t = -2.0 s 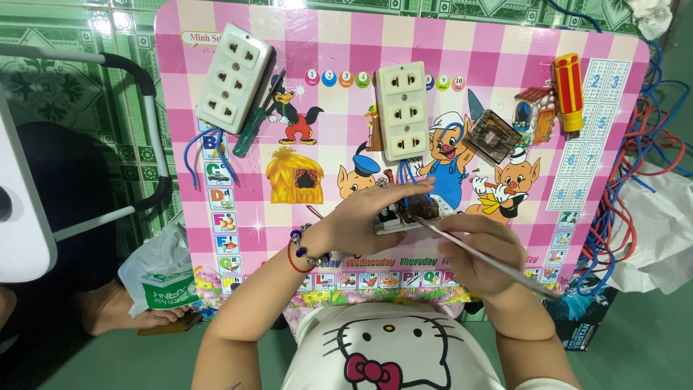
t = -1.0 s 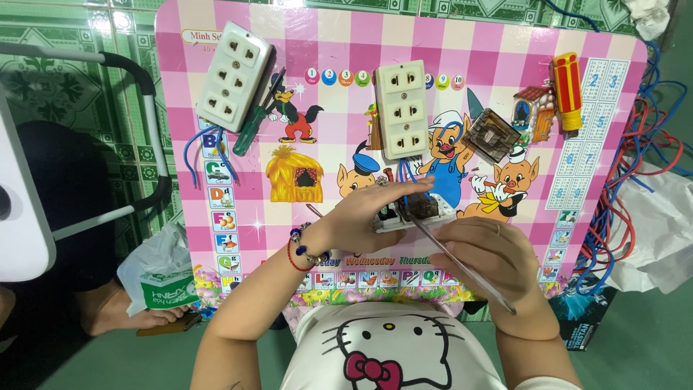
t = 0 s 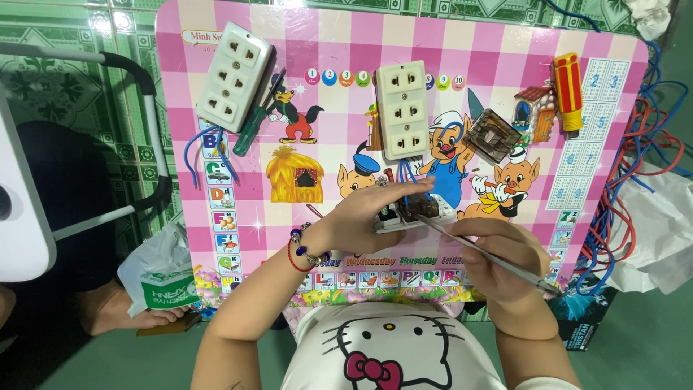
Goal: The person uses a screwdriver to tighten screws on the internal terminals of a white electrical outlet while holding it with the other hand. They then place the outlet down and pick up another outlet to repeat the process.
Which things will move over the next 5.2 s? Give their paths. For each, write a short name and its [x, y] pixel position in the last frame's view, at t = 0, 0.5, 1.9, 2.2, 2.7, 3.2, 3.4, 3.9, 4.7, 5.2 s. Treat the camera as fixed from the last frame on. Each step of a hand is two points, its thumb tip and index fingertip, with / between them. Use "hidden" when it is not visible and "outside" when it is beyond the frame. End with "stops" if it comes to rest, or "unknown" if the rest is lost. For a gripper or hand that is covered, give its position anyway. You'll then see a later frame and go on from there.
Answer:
long metal screwdriver shaft: [487, 255] [473, 254] [473, 271] [521, 239] [491, 246] [471, 269] [471, 272] [503, 253] [476, 263] [467, 275]
right hand: [470, 248]/[482, 247] [452, 252]/[450, 240] [431, 244]/[442, 243] [485, 239]/[464, 226] [454, 237]/[443, 230] [433, 244]/[437, 246] [432, 243]/[444, 242] [457, 229]/[457, 230] [440, 253]/[439, 246] [430, 256]/[439, 250]

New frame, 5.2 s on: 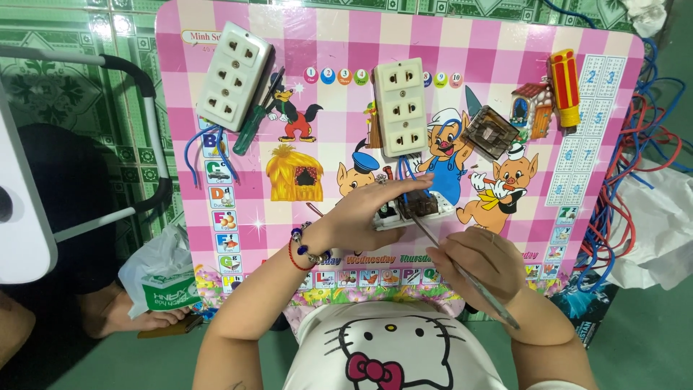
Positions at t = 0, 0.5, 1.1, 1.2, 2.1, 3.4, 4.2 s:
long metal screwdriver shaft: [466, 271] [486, 256] [474, 257] [465, 264] [465, 272] [489, 243] [481, 246]
right hand: [429, 253]/[437, 246] [445, 233]/[431, 231] [423, 233]/[426, 233] [423, 228]/[426, 231] [417, 231]/[428, 230] [425, 221]/[437, 227] [430, 227]/[433, 231]

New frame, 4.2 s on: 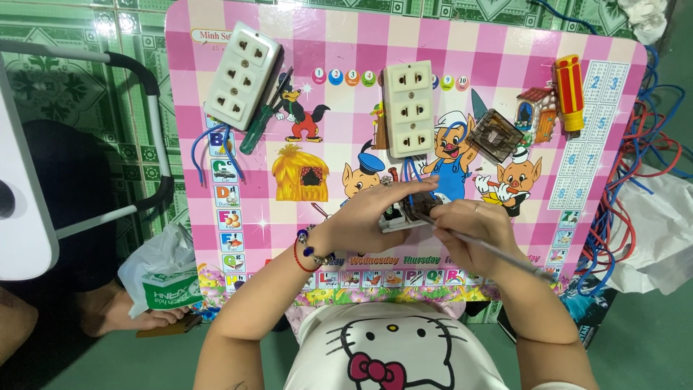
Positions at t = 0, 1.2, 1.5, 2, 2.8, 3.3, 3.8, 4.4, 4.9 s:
white open outlet plate with brown terminals: [415, 211] [412, 191] [406, 175] [410, 170] [396, 195] stops
cream power strip with black back and blue wires: [409, 109] [415, 91] [353, 91] [347, 122] [336, 160] stops
long metal screwdriver shaft: [486, 247] [678, 197] [656, 189] [653, 167] [651, 172] [644, 181] [630, 177] [615, 197] [598, 217]
short blue wire piece: [459, 125] [459, 125] [459, 125] [459, 125] [470, 114] [448, 174] [421, 248] [408, 225] [403, 217]
left hand: [407, 231]/[436, 187] [405, 224]/[428, 172] [410, 207]/[422, 170] [435, 223]/[425, 184] [469, 137]/[462, 133] [467, 133]/[472, 120] [423, 275]/[430, 271] [400, 247]/[402, 238] [396, 229]/[399, 223]
right hand: [435, 228]/[438, 232] [663, 172]/[652, 162] [665, 180]/[657, 154] [659, 149]/[643, 129] [657, 157]/[632, 136] [651, 160]/[628, 144] [638, 160]/[613, 144] [623, 189]/[600, 166] [596, 211]/[580, 189]

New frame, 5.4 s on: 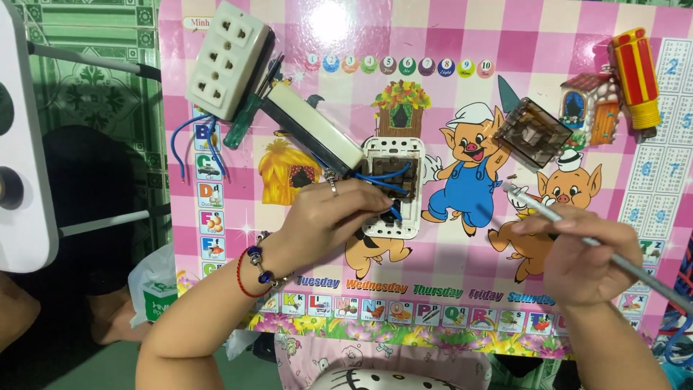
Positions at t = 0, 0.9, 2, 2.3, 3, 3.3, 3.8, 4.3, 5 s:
white open outlet plate with brown terminals: [393, 187] [401, 199] [400, 194] [400, 194] [399, 194] [399, 196] [406, 194] [412, 190] [412, 186]
cream power strip with black back and blue wires: [311, 130] [311, 130] [311, 130] [311, 130] [311, 130] [311, 130] [327, 141] [329, 143] [337, 143]
long metal screwdriver shaft: [601, 247] [491, 297] [522, 295] [529, 291] [518, 279] [516, 275] [528, 267] [546, 256] [534, 270]
short blue wire piece: [395, 213] [409, 236] hidden hidden hidden hidden hidden hidden hidden
left hand: [379, 215]/[380, 208] [391, 237]/[396, 234] [397, 233]/[412, 226] [402, 234]/[411, 226] [394, 225]/[406, 224] [393, 223]/[406, 223] [401, 247]/[415, 215] [409, 244]/[422, 215] [411, 223]/[420, 207]
right hand: [605, 258]/[567, 228] [446, 280]/[435, 270] [475, 275]/[450, 260] [487, 278]/[452, 257] [480, 266]/[446, 255] [477, 263]/[451, 255] [492, 255]/[456, 246] [514, 239]/[485, 228] [475, 250]/[463, 247]

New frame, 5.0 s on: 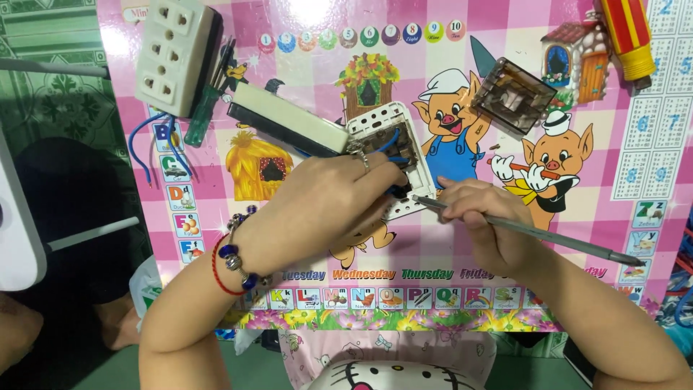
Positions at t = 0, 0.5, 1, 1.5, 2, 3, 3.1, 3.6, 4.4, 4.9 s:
white open outlet plate with brown terminals: [393, 157] [390, 156] [392, 155] [393, 154] [393, 153] [391, 150] [393, 151] [396, 157] [400, 159] [407, 162]
long metal screwdriver shaft: [527, 230] [521, 235] [522, 237] [521, 239] [520, 238] [512, 220] [507, 218] [507, 218] [517, 215] [518, 208]
short blue wire piece: hidden hidden hidden hidden hidden [395, 183] [395, 183] [398, 185] [404, 188] [416, 189]
left hand: [386, 196]/[392, 178] [385, 213]/[399, 185] [396, 203]/[393, 187] [394, 203]/[415, 179] [396, 204]/[405, 189] [390, 217]/[406, 182] [392, 212]/[408, 177] [401, 205]/[418, 173] [399, 208]/[429, 189] [397, 214]/[421, 204]
right hand: [462, 216]/[451, 214] [454, 220]/[448, 221] [452, 218]/[446, 220] [450, 219]/[446, 219] [451, 217]/[446, 219] [451, 203]/[444, 203] [451, 202]/[443, 203] [463, 203]/[441, 211] [475, 193]/[452, 199] [476, 193]/[450, 201]

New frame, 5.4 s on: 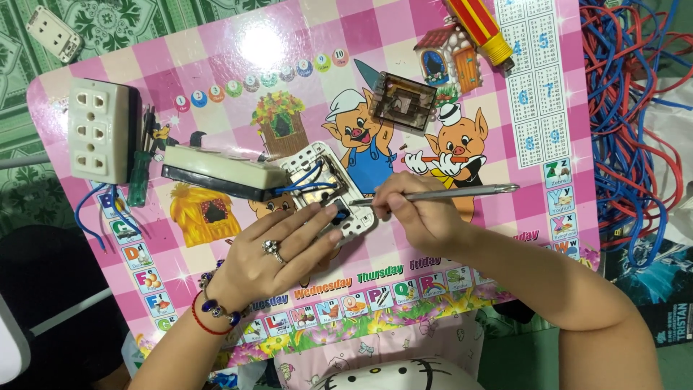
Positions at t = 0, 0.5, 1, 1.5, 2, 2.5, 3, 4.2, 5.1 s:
white open outlet plate with brown terminals: [327, 194] [331, 216] [342, 230] [349, 245] [350, 259] [359, 271] [359, 275] [352, 273] [358, 274]
cream power strip with black back and blue wires: [224, 173] [215, 164] [221, 160] [245, 166] [243, 166] [250, 169] [248, 171] [256, 171] [261, 168]
long metal screwdriver shaft: [435, 195] [472, 204] [404, 226] [406, 248] [402, 258] [411, 265] [405, 269] [344, 204] [344, 204]
short blue wire piece: [340, 214] [328, 221] [323, 223] [329, 226] [334, 240] [341, 249] [343, 260] [344, 257] [351, 259]
left hand: [331, 243]/[341, 229] [328, 265]/[309, 234] [328, 277]/[300, 233] [356, 285]/[316, 233] [342, 277]/[319, 238] [349, 279]/[337, 235] [348, 281]/[335, 251] [347, 282]/[334, 249] [353, 285]/[341, 249]
right hand: [392, 191]/[376, 206] [439, 194]/[420, 187] [379, 232]/[396, 216] [381, 245]/[400, 246] [383, 265]/[391, 261] [405, 278]/[405, 265] [400, 282]/[401, 274] [468, 133]/[463, 135] [421, 154]/[423, 149]

